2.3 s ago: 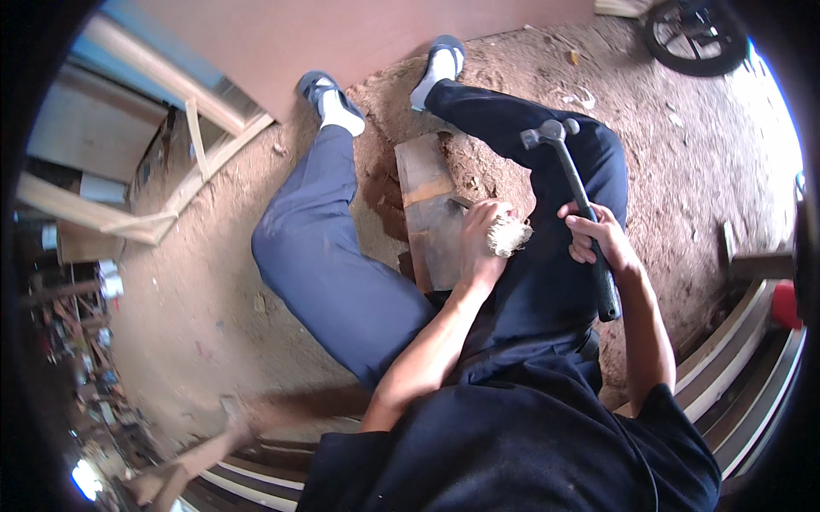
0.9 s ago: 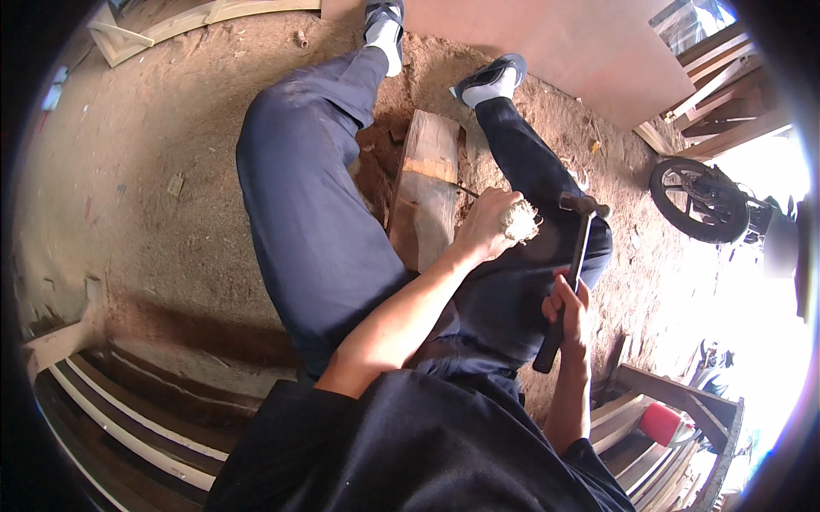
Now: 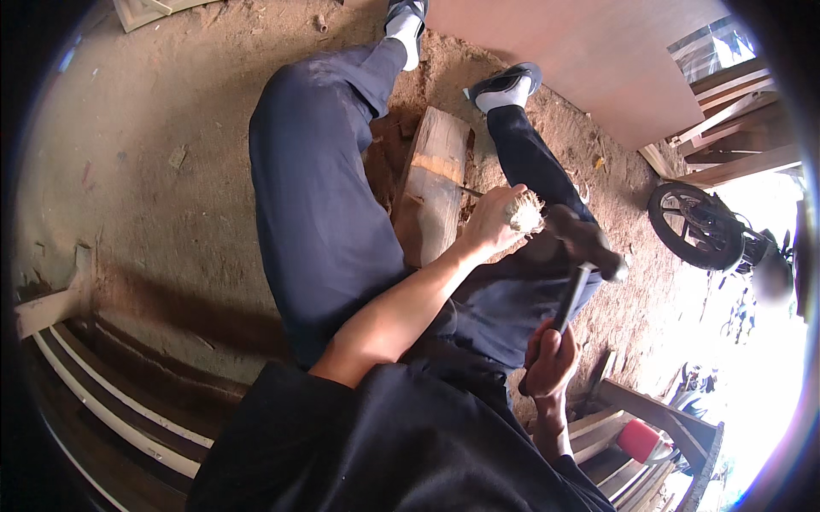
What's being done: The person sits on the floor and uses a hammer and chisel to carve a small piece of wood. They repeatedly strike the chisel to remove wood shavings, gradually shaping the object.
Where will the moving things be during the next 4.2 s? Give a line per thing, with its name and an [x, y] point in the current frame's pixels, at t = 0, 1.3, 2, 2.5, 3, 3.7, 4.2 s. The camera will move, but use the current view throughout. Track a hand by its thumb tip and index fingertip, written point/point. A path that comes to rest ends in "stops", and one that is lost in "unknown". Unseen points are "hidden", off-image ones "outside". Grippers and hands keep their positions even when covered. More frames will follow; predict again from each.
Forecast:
ball-peen hammer with black handle: [573, 292] [587, 289] [526, 264] [536, 271] [553, 281] [548, 277] [579, 284]
chisel with frayed wooden handle: [512, 209] [514, 213] [480, 207] [490, 196] [509, 214] [507, 213] [517, 207]
left hand: [526, 216]/[528, 189] [536, 229]/[531, 207] [501, 200]/[494, 200] [520, 205]/[515, 200] [536, 221]/[526, 207] [532, 222]/[521, 205] [532, 218]/[525, 185]
right hand: [551, 324]/[534, 333] [567, 321]/[543, 327] [522, 297]/[521, 307] [523, 304]/[522, 310] [543, 309]/[531, 331] [541, 306]/[531, 327] [549, 303]/[537, 322]

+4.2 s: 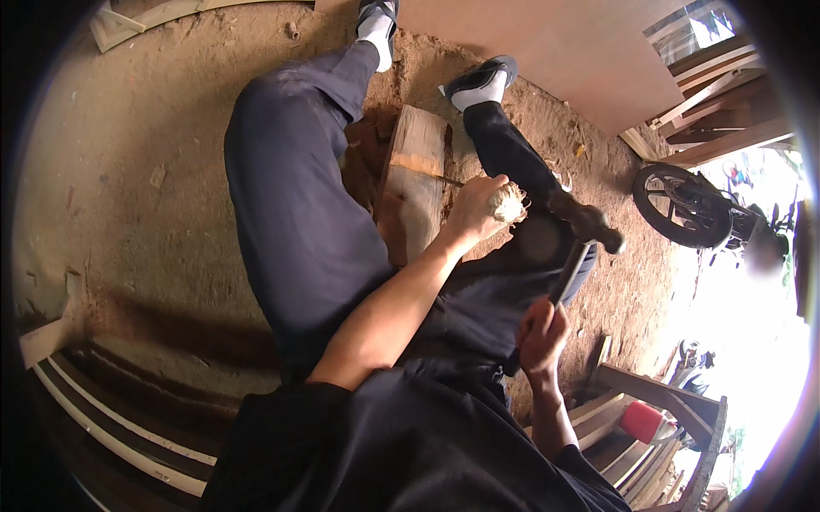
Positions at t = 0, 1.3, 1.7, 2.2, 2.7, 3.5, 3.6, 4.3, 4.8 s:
ball-peen hammer with black handle: [566, 274] [546, 257] [540, 258] [540, 248] [568, 229] [527, 253] [564, 248] [519, 237] [556, 242]
chisel with frayed wooden handle: [498, 201] [497, 195] [493, 211] [494, 195] [496, 174] [484, 201] [484, 181] [482, 184] [475, 177]
left hand: [514, 211]/[505, 178] [512, 207]/[506, 176] [513, 213]/[505, 185] [514, 200]/[502, 181] [518, 186]/[504, 160] [510, 192]/[496, 168] [507, 189]/[493, 164] [505, 188]/[492, 170] [499, 185]/[486, 166]
right hand: [537, 295]/[527, 315] [536, 284]/[524, 305] [533, 277]/[522, 302] [532, 274]/[521, 294] [547, 253]/[536, 275] [521, 267]/[516, 287] [532, 269]/[523, 289] [517, 267]/[511, 284] [526, 266]/[515, 288]

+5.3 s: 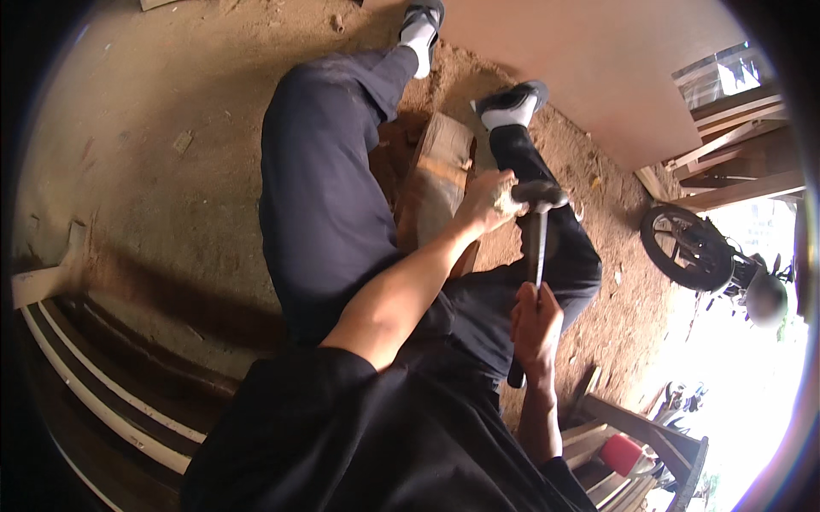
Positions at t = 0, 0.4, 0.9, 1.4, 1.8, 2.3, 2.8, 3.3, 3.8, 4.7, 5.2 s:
ball-peen hammer with black handle: [538, 253] [546, 252] [574, 275] [562, 271] [556, 269] [551, 267] [551, 261] [545, 265] stops
chisel with frayed wooden handle: [498, 195] [490, 183] [505, 216] [511, 233] [479, 153] [404, 120] [399, 120] [413, 132] [429, 180] [427, 163] [424, 162]
left hand: [522, 202]/[515, 173] [513, 194]/[505, 172] [525, 233]/[521, 198] [529, 247]/[528, 231] [510, 158]/[497, 157] [423, 95]/[416, 109] [422, 103]/[412, 110] [437, 130]/[421, 132] [452, 180]/[441, 176] [452, 164]/[439, 163] [449, 162]/[436, 160]
right hand: [527, 276]/[521, 294] [535, 275]/[526, 292] [562, 284]/[549, 296] [551, 278]/[539, 290] [544, 276]/[536, 287] [537, 279]/[530, 283] [539, 278]/[532, 282] [535, 286]/[531, 287] stops

